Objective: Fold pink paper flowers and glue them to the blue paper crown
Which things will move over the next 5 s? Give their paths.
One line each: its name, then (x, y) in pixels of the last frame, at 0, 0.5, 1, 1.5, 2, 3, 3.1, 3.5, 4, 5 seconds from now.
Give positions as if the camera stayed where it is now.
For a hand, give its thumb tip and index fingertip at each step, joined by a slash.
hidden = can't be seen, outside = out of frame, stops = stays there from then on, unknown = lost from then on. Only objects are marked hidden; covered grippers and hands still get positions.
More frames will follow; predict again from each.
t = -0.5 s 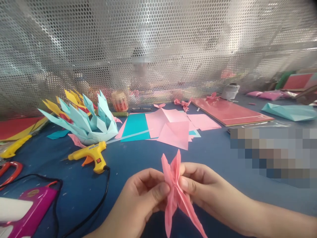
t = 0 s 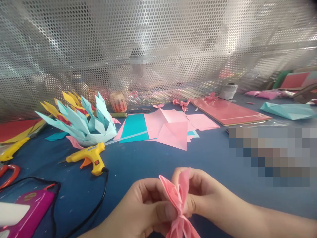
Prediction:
pink folded paper flower: (180, 213) (173, 192) (172, 185) (171, 185) (167, 189) (171, 187) (171, 186) (167, 186) stops
left hand: (181, 205)/(179, 204) (178, 185)/(176, 192) (171, 188)/(179, 187) (159, 187)/(172, 179) (156, 196)/(177, 174) (161, 207)/(174, 173) (162, 205)/(173, 172) (154, 196)/(174, 171) (157, 203)/(169, 160) (162, 202)/(166, 179)
right hand: (173, 212)/(184, 203) (170, 194)/(177, 189) (171, 182)/(177, 181) (172, 181)/(178, 172) (172, 187)/(175, 188) (176, 177)/(174, 185) (176, 177)/(173, 184) (180, 225)/(168, 186) (188, 199)/(166, 175) (185, 192)/(169, 179)

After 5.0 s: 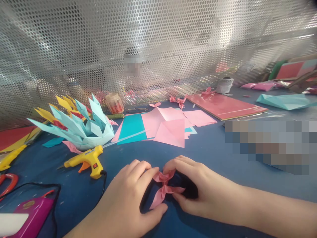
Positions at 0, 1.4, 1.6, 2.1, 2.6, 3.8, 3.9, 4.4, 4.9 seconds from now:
pink folded paper flower: (165, 186) (159, 182) (164, 187) (169, 190) (181, 226) (165, 195) (165, 192) (164, 182) (162, 193)
left hand: (160, 202)/(162, 179) (161, 176)/(154, 166) (166, 181)/(157, 170) (162, 179)/(155, 168) (173, 228)/(172, 211) (161, 184)/(157, 180) (159, 180)/(154, 177) (164, 187)/(162, 186) (156, 195)/(161, 201)
right hand: (182, 191)/(165, 179) (171, 212)/(173, 177) (169, 193)/(172, 189) (172, 185)/(174, 190) (177, 214)/(186, 225) (172, 198)/(165, 194) (174, 200)/(163, 184) (171, 171)/(169, 174) (179, 182)/(168, 195)

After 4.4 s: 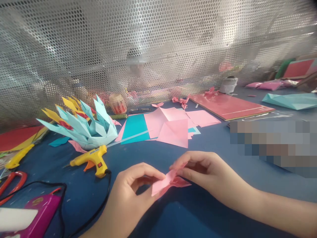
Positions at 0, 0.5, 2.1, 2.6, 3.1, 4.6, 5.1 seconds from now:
pink folded paper flower: (169, 181) (167, 192) outside hidden hidden (138, 161) (136, 163)
yellow hot glue gun: hidden hidden (81, 162) (76, 163) (76, 160) (186, 143) (185, 148)
left hand: (169, 186)/(168, 185) (162, 193)/(167, 199) unknown
right hand: (176, 170)/(174, 173) (184, 181)/(174, 193) (105, 153)/(109, 151) (76, 158)/(85, 151) (78, 166)/(84, 160) (179, 158)/(197, 164) (184, 158)/(203, 168)

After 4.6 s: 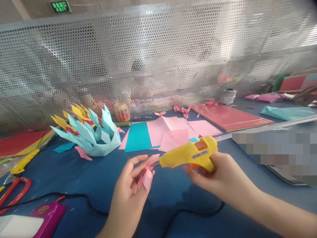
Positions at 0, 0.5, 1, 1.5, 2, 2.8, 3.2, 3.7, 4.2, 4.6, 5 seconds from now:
yellow hot glue gun: (192, 155) (191, 159) (192, 160) (193, 160) (193, 160) (193, 160) (193, 161) (194, 164) (195, 167) (195, 169) (196, 173)
left hand: (155, 167)/(148, 159) (154, 170)/(148, 161) (153, 172)/(148, 163) (153, 172)/(148, 164) (154, 172)/(148, 163) (153, 173)/(145, 163) (152, 172)/(142, 162) (151, 173)/(142, 163) (147, 170)/(141, 164) stops
right hand: (185, 169)/(203, 176) (191, 170)/(208, 180) (193, 171)/(212, 182) (195, 171)/(213, 182) (197, 172)/(213, 182) (199, 172)/(214, 183) (198, 172)/(213, 183) (199, 173)/(211, 184) (201, 176)/(209, 187) (201, 176)/(205, 186) (201, 179)/(197, 184)

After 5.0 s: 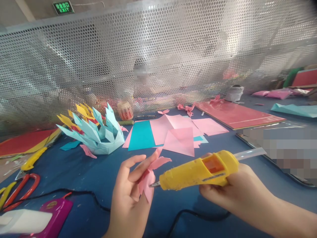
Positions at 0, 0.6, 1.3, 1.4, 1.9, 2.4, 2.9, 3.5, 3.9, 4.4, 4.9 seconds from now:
pink folded paper flower: (150, 173) (149, 172) (149, 173) (149, 173) (149, 173) (149, 173) (148, 173) (140, 186) (151, 198) (160, 194) (166, 188)
yellow hot glue gun: (203, 172) (205, 177) (206, 179) (206, 177) (204, 169) (200, 162) (208, 156) (166, 151) (151, 166) stops
left hand: (154, 168)/(145, 161) (154, 169)/(146, 161) (154, 168)/(145, 161) (155, 168)/(145, 161) (154, 170)/(145, 162) (155, 170)/(145, 162) (154, 171)/(143, 161) (144, 187)/(134, 174) (151, 201)/(146, 203) (161, 200)/(156, 204) (161, 195)/(166, 192)
right hand: (208, 178)/(204, 184) (205, 182)/(204, 186) (205, 182)/(202, 186) (206, 181)/(205, 188) (209, 176)/(210, 185) (195, 171)/(213, 187) (191, 168)/(200, 174) (171, 161)/(173, 166) (178, 161)/(175, 162) (179, 200)/(177, 181) (180, 182)/(172, 187)

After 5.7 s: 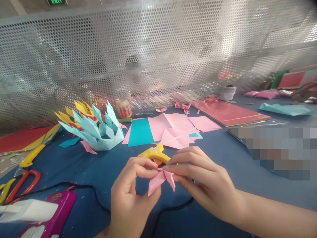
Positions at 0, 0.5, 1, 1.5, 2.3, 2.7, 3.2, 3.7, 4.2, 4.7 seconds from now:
pink folded paper flower: (163, 177) (164, 176) (166, 169) (166, 171) (171, 178) (171, 178) (169, 179) (168, 173) (166, 164) (166, 159)
left hand: (159, 176)/(159, 183) (157, 175)/(160, 182) (155, 173)/(161, 179) (154, 178)/(163, 182) (157, 186)/(168, 187) (156, 186)/(169, 188) (161, 182)/(171, 192) (162, 179)/(172, 183) (157, 162)/(155, 164) (160, 162)/(157, 165)
right hand: (175, 175)/(165, 172) (177, 176)/(167, 174) (180, 170)/(170, 172) (183, 167)/(170, 172) (185, 170)/(169, 177) (185, 176)/(169, 179) (184, 176)/(168, 179) (172, 173)/(170, 175) (183, 147)/(181, 132) (168, 162)/(158, 154)

